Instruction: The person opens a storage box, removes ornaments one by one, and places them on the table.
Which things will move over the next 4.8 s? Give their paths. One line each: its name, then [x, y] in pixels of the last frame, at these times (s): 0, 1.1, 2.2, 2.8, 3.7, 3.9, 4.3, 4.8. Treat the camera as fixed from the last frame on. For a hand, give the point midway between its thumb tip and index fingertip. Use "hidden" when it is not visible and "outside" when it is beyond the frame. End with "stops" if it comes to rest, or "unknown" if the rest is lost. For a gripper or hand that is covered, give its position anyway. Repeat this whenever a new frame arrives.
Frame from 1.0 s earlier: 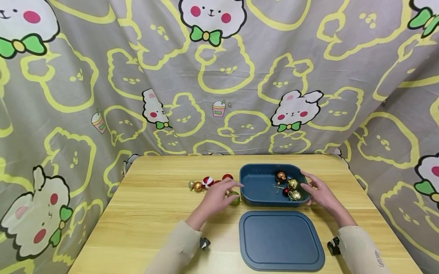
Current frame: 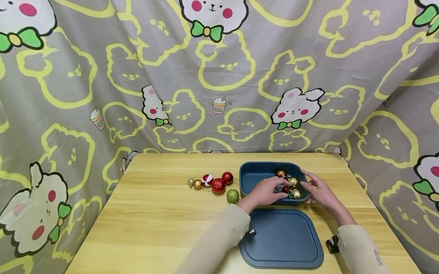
shiny gold ball ornament: [295, 193] [294, 195] [293, 192] [293, 187] [272, 179] [264, 177] [254, 177] [238, 179]
left hand: [291, 192] [300, 196] [299, 194] [296, 188] [274, 179] [266, 178] [255, 177] [240, 178]

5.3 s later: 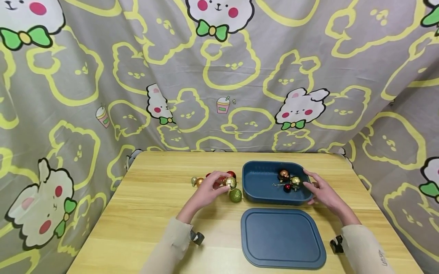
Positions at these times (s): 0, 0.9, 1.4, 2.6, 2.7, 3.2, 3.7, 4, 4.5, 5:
shiny gold ball ornament: [230, 183] [224, 192] [223, 195] [226, 196] [226, 196] [218, 196] [209, 195] [213, 195] [210, 194] [210, 194]
left hand: [231, 183] [225, 193] [225, 195] [224, 195] [224, 195] [221, 193] [217, 188] [221, 187] [254, 182] [277, 179]

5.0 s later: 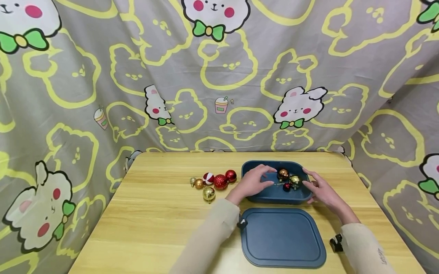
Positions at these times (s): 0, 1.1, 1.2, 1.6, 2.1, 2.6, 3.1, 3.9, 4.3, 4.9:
copper ball ornament: [283, 174] [285, 176] [284, 176] [283, 177] [283, 179] [283, 177] [284, 176] [282, 170] [271, 169] [253, 172]
left hand: [276, 178] [289, 177] [289, 177] [288, 179] [288, 180] [288, 178] [289, 178] [285, 172] [273, 171] [255, 174]

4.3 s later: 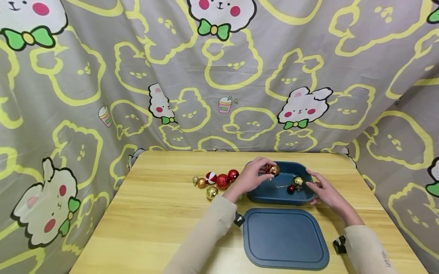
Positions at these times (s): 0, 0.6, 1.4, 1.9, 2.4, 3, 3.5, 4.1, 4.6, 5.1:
copper ball ornament: [274, 170] [257, 173] [234, 182] [226, 189] [225, 191] [225, 193] [225, 194] stops
left hand: [277, 171] [259, 175] [235, 184] [228, 192] [228, 194] stops

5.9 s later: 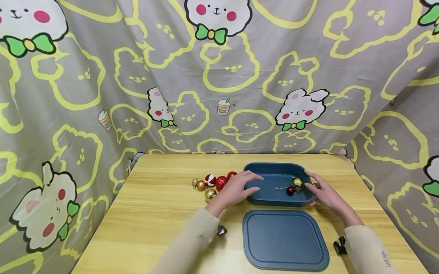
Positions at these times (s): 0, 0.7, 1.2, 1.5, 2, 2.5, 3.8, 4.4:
shiny gold ball ornament: [296, 183] [296, 183] [297, 183] [299, 185] [301, 189] [300, 194] [300, 187] [298, 183]
left hand: [262, 186] [291, 187] [302, 189] [301, 188] [303, 191] [304, 197] [303, 189] [301, 184]

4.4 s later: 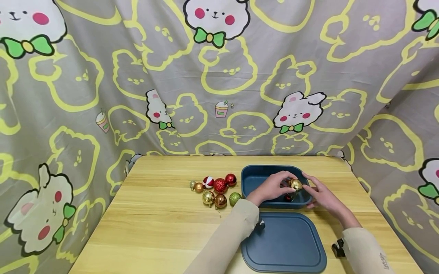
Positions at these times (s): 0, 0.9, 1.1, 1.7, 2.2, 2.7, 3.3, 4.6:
shiny gold ball ornament: [296, 185] [281, 182] [277, 182] [257, 178] [236, 180] [220, 183] [205, 189] [197, 196]
left hand: [298, 186] [283, 184] [279, 183] [258, 180] [237, 182] [219, 184] [204, 190] [196, 197]

